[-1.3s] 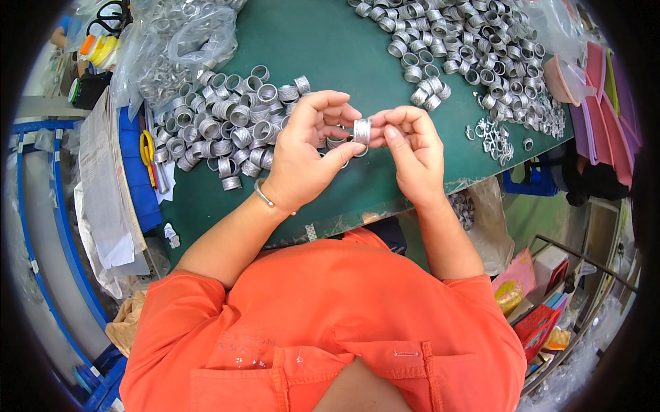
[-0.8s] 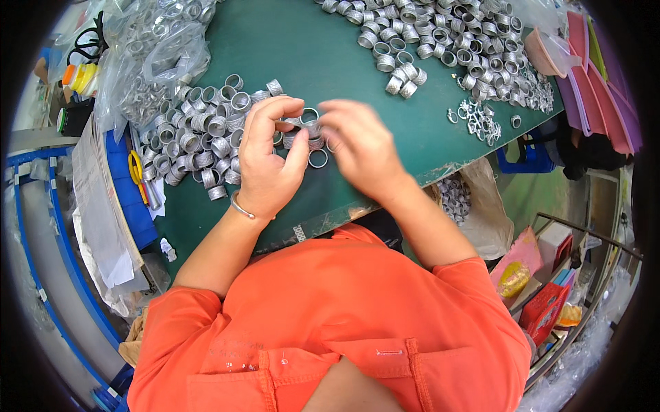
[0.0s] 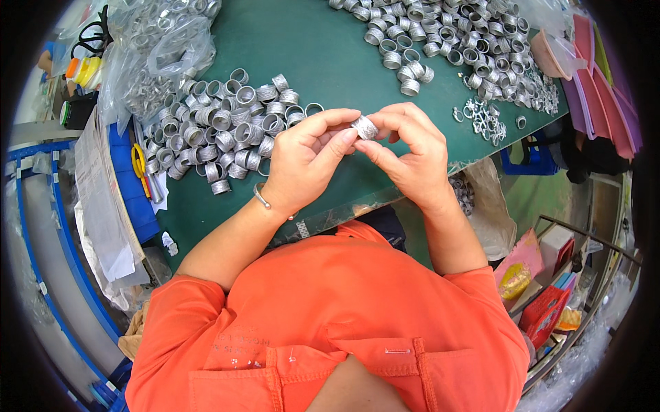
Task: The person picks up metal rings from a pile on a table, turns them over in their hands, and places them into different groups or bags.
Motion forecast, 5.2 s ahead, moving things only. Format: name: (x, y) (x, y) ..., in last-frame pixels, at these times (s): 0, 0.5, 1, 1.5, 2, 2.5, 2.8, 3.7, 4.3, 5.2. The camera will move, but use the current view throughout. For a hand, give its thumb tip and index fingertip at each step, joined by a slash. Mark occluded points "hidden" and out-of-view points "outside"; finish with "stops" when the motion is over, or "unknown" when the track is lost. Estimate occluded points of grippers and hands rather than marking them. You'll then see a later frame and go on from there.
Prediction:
silver metal ring: (364, 128) (411, 168) hidden hidden hidden hidden hidden hidden hidden hidden
silver metal ring: (410, 88) (410, 88) (414, 87) (386, 143) hidden hidden hidden hidden hidden hidden
silver metal ring: (426, 74) (426, 74) (426, 74) (426, 74) (425, 72) (394, 104) (381, 123) hidden hidden hidden
silver metal ring: (416, 69) (416, 69) (416, 69) (416, 69) (416, 69) (416, 69) (416, 69) (416, 69) (427, 78) hidden
left hand: (351, 133)/(357, 117) (381, 172)/(391, 156) (368, 167)/(377, 155) (377, 148)/(374, 120) (307, 116)/(311, 105) (330, 115)/(332, 101) (375, 142)/(375, 112) (424, 371)/(460, 337) outside outside
right hand: (362, 143)/(369, 123) (412, 178)/(423, 175) (421, 92)/(426, 81) (399, 134)/(394, 141) (413, 73)/(419, 66) (397, 119)/(416, 96) (389, 134)/(405, 108) (480, 175)/(484, 168) (429, 90)/(436, 85) (439, 112)/(443, 100)

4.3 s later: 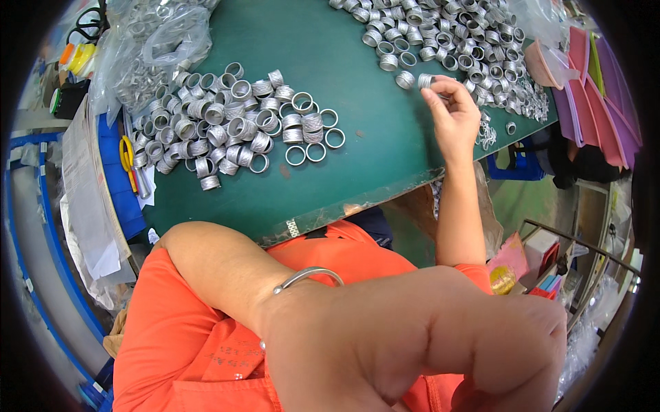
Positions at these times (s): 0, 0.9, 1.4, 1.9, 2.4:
silver metal ring: (405, 80) (405, 80) (418, 108) hidden hidden
silver metal ring: (389, 63) (389, 63) (389, 63) (389, 63) (397, 88)
left hand: outside/(490, 404) outside/(464, 403) (377, 109)/(374, 111) (296, 105)/(303, 92) (325, 108)/(319, 90)
right hand: (424, 93)/(430, 89) (432, 115)/(437, 104) (413, 105)/(409, 96) (407, 72)/(407, 58) (396, 90)/(394, 82)

